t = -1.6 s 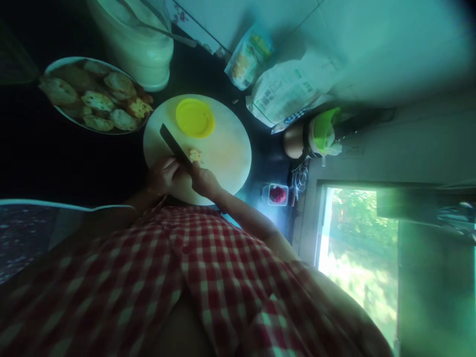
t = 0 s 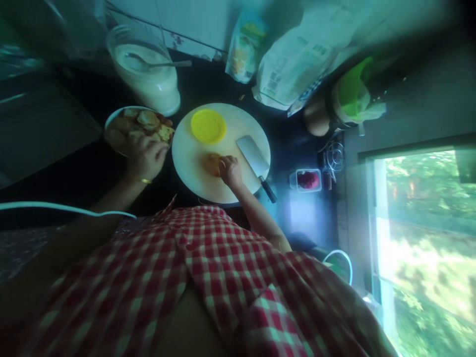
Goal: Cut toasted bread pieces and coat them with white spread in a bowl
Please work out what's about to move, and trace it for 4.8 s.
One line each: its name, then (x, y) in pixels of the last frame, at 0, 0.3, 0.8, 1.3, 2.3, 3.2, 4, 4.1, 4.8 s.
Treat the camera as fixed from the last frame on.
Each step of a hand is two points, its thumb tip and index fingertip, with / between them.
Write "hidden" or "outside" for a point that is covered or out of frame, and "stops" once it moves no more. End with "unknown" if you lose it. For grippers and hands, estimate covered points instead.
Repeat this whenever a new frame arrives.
metal spoon: (155, 64) (155, 64) (155, 64) (155, 64) (155, 64) (158, 61) (149, 114) (150, 114) (161, 128)
cut toasted bread pieces: (213, 165) (214, 166) (156, 137) (146, 136) hidden hidden hidden hidden hidden
left hand: (168, 151)/(169, 151) (207, 171)/(210, 166) (139, 135)/(134, 131) (132, 129)/(134, 124) (140, 136)/(145, 132) (84, 158)/(94, 153) (97, 162)/(107, 160) (97, 163)/(107, 161) (106, 158)/(116, 157)
right hand: (221, 162)/(216, 160) (213, 161)/(213, 157) (160, 136)/(163, 133) (144, 128)/(139, 125) (183, 59)/(181, 66) (186, 42)/(183, 60) (167, 94)/(170, 106) (171, 96)/(173, 104) (180, 110)/(185, 124)

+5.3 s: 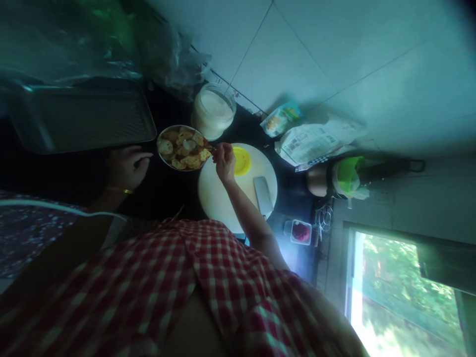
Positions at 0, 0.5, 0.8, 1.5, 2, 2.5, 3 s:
metal spoon: (203, 147) (204, 149) (204, 150) (205, 154) (206, 152) (205, 158) (207, 159)
left hand: (147, 156)/(149, 155) (148, 155)/(150, 155) (150, 156)/(153, 156) (199, 167)/(198, 154) (195, 162)/(192, 146) (188, 156)/(183, 138) (198, 161)/(199, 146)

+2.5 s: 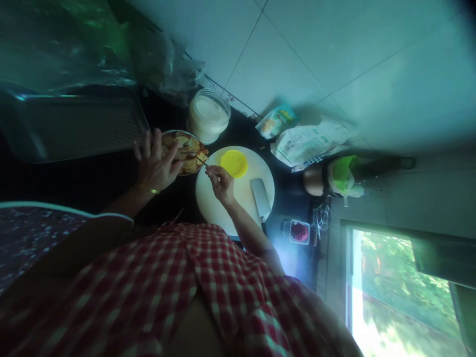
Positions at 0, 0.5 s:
left hand: (185, 161)/(179, 143) (195, 165)/(195, 150)

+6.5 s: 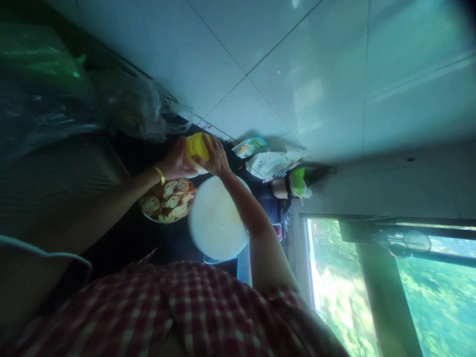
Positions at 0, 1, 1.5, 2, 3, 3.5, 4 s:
yellow jar lid: (198, 148) (199, 150) (203, 152) (204, 152) (200, 153) (200, 149) (199, 132)
clear jar with white contents: (196, 166) (202, 167) (203, 168) (203, 169) (203, 169) (199, 162) (195, 153)
right hand: (188, 160)/(200, 135) (193, 164)/(200, 136) (200, 171)/(208, 141) (193, 148)/(212, 146) (201, 174)/(193, 138) (193, 163)/(201, 138) (191, 147)/(203, 122)

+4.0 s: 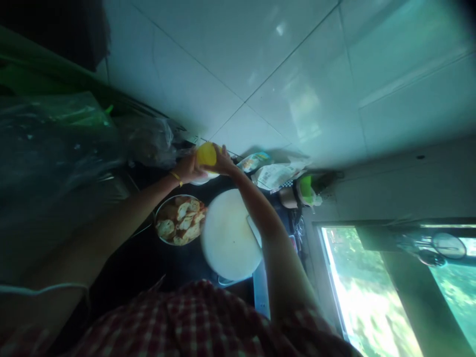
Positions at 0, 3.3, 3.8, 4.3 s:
steel cleaver with black handle: (254, 230) (222, 247) (241, 284) (274, 293)
metal bowl of toasted bread: (180, 219) hidden (252, 224) (253, 225)
yellow jar lid: (207, 155) (216, 144) stops
clear jar with white contents: (204, 174) (206, 155) stops
ridged rectangular metal tray: (82, 208) (82, 208) (82, 208) (68, 230)
right hand: (200, 169)/(209, 144) (237, 272)/(235, 261) (266, 317)/(257, 302) (283, 333)/(277, 331)

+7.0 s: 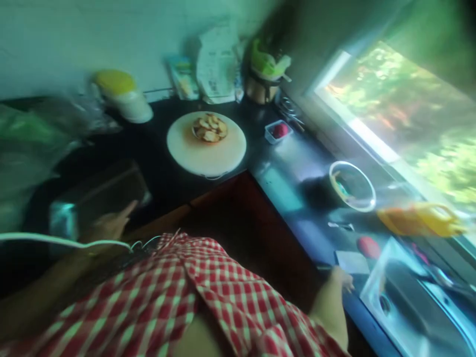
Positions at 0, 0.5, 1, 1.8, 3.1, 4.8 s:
ridged rectangular metal tray: hidden (216, 205) (205, 220) (194, 236) (196, 237) hidden

